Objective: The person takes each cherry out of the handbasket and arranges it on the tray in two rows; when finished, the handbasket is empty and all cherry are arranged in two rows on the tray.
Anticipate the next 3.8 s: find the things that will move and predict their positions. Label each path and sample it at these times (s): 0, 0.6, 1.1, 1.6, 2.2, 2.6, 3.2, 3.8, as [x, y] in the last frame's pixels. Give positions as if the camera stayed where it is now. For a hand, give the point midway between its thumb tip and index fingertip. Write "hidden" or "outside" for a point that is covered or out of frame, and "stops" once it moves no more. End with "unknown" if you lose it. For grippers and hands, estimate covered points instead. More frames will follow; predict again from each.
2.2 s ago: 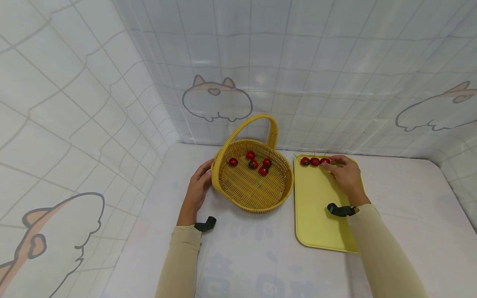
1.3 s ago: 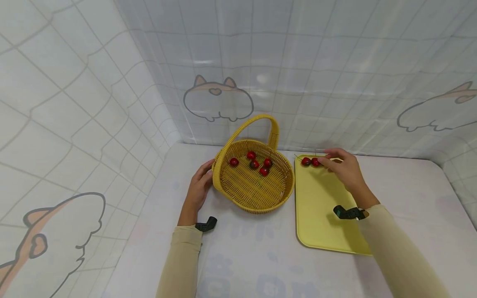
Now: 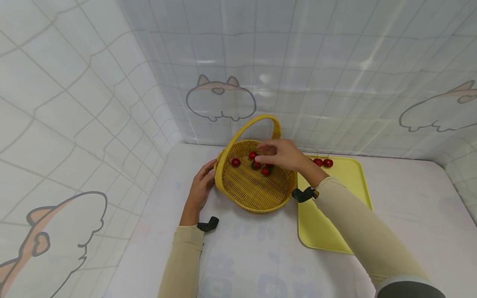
right hand: [250, 154] [232, 160] [229, 162] [227, 164] [228, 167] [227, 166] [227, 162] unknown

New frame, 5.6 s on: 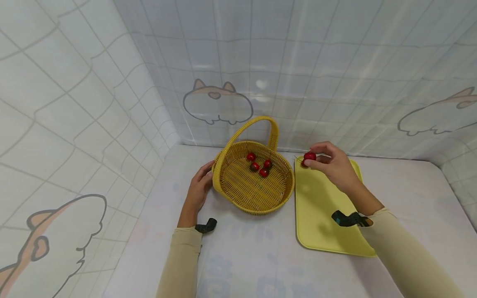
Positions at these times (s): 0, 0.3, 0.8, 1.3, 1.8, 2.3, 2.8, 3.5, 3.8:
red cherry: [309, 156] [320, 160] [332, 160] [336, 162] stops
right hand: [303, 156] [313, 160] [325, 160] [331, 161] stops

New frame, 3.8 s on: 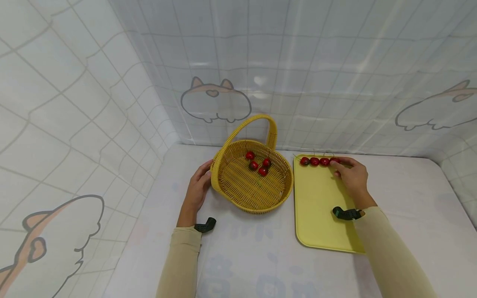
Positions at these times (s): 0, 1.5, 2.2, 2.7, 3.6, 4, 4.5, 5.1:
red cherry: [263, 171] [263, 171] [263, 171] [263, 171] [263, 171] [260, 174] [256, 178] [255, 178]
right hand: [330, 160] [334, 159] [320, 148] [281, 149] [249, 160] [250, 168] [248, 175] [247, 179]

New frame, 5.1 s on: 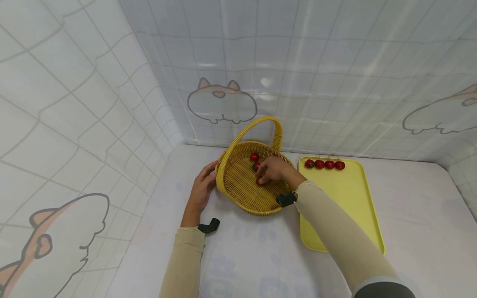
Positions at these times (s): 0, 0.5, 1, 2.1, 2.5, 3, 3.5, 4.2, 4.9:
red cherry: [259, 180] [260, 180] [260, 175] [283, 162] [295, 162] [307, 164] [311, 172] [312, 176] [312, 177]
right hand: [251, 180] [251, 179] [251, 174] [274, 162] [288, 162] [302, 163] [307, 171] [309, 175] [308, 177]

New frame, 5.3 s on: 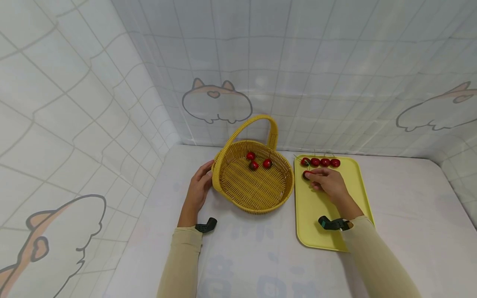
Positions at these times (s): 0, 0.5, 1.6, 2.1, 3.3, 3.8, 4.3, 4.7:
right hand: [303, 174] [303, 174] [305, 163] [281, 153] [246, 160] [243, 164] [243, 171] [243, 172]

